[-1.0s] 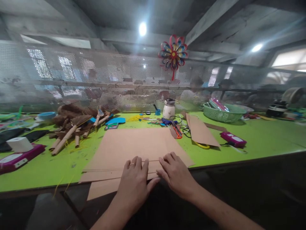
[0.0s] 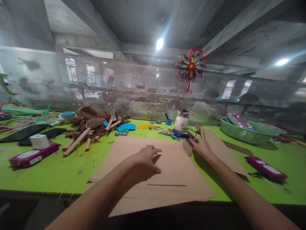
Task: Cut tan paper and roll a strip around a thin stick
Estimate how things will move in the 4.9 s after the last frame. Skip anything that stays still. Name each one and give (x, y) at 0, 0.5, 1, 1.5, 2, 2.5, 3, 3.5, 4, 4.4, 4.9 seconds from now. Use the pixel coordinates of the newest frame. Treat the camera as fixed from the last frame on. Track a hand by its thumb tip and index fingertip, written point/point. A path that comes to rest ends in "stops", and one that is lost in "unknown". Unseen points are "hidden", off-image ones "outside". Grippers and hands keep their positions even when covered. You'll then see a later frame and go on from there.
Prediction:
orange utility knife: (192, 137) (194, 156) (199, 160) (207, 160) (232, 180) (248, 208) (246, 221) (240, 222) (229, 215) stops
folded tan paper: (167, 167) (171, 175) (173, 186) (182, 151) (181, 187) (185, 182) (193, 177) (179, 181) (181, 187) stops
left hand: (159, 170)/(161, 152) (164, 159)/(163, 154) (164, 178)/(160, 165) (163, 148)/(158, 148) (162, 177)/(162, 180) (159, 177)/(164, 177) (177, 159)/(173, 158) (171, 166)/(168, 163) (184, 174)/(183, 166) (188, 178)/(190, 177) (186, 177)/(190, 176)
right hand: (193, 141)/(191, 142) (199, 163)/(195, 158) (200, 166)/(196, 160) (206, 163)/(201, 159) (234, 189)/(224, 173) (260, 224)/(245, 202) (238, 218)/(228, 224) (232, 216)/(216, 212) (224, 224)/(213, 207) (226, 224)/(214, 208) (221, 220)/(210, 207)

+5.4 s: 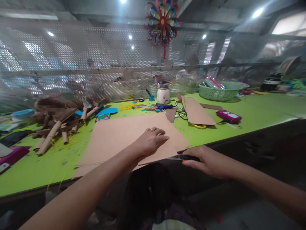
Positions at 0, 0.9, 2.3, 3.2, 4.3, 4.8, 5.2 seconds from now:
orange utility knife: (189, 158) (182, 163) (177, 172) (179, 148) (180, 147) (189, 145) (190, 139)
folded tan paper: (159, 150) (159, 149) (158, 149) (151, 145) (141, 140) stops
left hand: (166, 141)/(170, 139) (166, 142)/(169, 140) (165, 140)/(168, 138) (155, 125)/(153, 132) (145, 119)/(147, 126) unknown
right hand: (184, 163)/(180, 158) (180, 169)/(179, 168) (178, 179)/(177, 181) (164, 148)/(169, 154) (167, 147)/(170, 152) (175, 143)/(177, 150) (177, 137)/(177, 145)

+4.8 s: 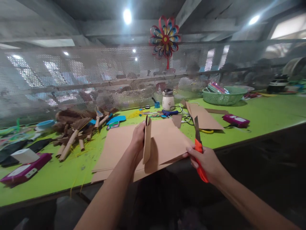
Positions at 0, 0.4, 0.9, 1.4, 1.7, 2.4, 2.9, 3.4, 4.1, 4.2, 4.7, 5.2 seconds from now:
orange utility knife: (199, 149) (200, 143) (195, 136) (195, 131) (199, 132) (201, 156) (201, 159) (202, 158) (199, 163) (200, 163) (190, 166) (181, 170)
folded tan paper: (152, 144) (153, 143) (153, 142) (162, 144) (164, 143) (168, 150) (171, 154) (171, 155) stops
cut tan paper piece: (171, 142) (171, 138) (181, 137) stops
right hand: (186, 147)/(187, 154) (186, 141)/(187, 149) (185, 133)/(185, 132) (197, 134)/(193, 131) (199, 136)/(195, 133) (201, 160)/(196, 155) (200, 164)/(200, 160) (204, 164)/(202, 160) (199, 168)/(199, 165) (198, 169)/(198, 166) (189, 171)/(191, 169) (181, 175)/(184, 173)

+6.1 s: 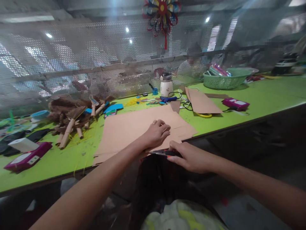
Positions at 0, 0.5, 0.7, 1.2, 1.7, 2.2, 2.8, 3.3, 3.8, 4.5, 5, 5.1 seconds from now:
orange utility knife: (171, 153) (193, 137) (192, 138) (190, 140) (186, 135) (193, 112) (195, 123) (190, 117) (192, 106) (184, 103) (179, 107) (180, 109)
folded tan paper: (168, 140) (164, 139) (162, 137) (162, 138) (146, 133) (149, 130) (157, 135) (153, 135) (151, 139) (149, 138) (147, 132) (145, 119)
cut tan paper piece: hidden hidden hidden hidden (159, 126) (167, 116) stops
left hand: (170, 133)/(170, 130) (164, 125)/(166, 125) (155, 122)/(157, 121) (158, 123)/(155, 126) (143, 114)/(148, 122) (139, 113)/(144, 119) (153, 117)/(153, 125) (155, 117)/(157, 125) (158, 120)/(162, 131) (159, 121)/(163, 132) (160, 126)/(162, 133) (157, 124)/(162, 129)
right hand: (170, 159)/(173, 156) (185, 148)/(187, 143) (184, 141)/(186, 143) (177, 140)/(179, 140) (172, 136)/(176, 138) (186, 118)/(188, 117) (195, 127)/(192, 123) (190, 122)/(190, 117) (198, 105)/(195, 103) (189, 102)/(183, 103) (181, 105)/(178, 107) (182, 108)/(180, 108)

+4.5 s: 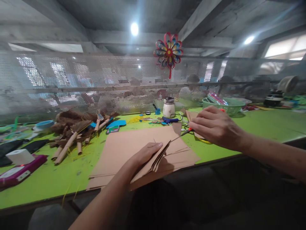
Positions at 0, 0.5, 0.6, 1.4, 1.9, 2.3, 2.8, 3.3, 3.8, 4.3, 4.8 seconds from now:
orange utility knife: (190, 130) (184, 132) (185, 134) (197, 162) (199, 167) (201, 169) (205, 174) (200, 172) (197, 172) (202, 168) (198, 169)
folded tan paper: (153, 160) (151, 154) (151, 141) (167, 154) (173, 158) (175, 159) (175, 158) (175, 158) (175, 159) (172, 157) (171, 158)
left hand: (164, 143)/(167, 155) (165, 148)/(167, 156) (162, 146)/(166, 153) (159, 146)/(157, 142) (177, 157)/(180, 149) (176, 154)/(180, 148) unknown
right hand: (195, 130)/(188, 130) (186, 130)/(183, 132) (187, 133)/(185, 133) (196, 167)/(195, 164) (201, 172)/(198, 168) (204, 174)/(201, 169) (208, 178)/(209, 177) (202, 177)/(201, 174) (196, 175)/(195, 172) (199, 173)/(200, 170) (197, 174)/(198, 171)

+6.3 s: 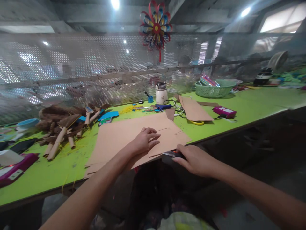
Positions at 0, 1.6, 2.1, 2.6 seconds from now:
orange utility knife: (177, 155) (168, 157) (166, 161) (194, 149)
left hand: (159, 142)/(161, 136) (152, 147)/(157, 139) (152, 147)/(158, 139) (158, 142)/(153, 137)
right hand: (175, 159)/(179, 156) (166, 161)/(170, 159) (164, 169)/(168, 165) (184, 149)/(186, 149)

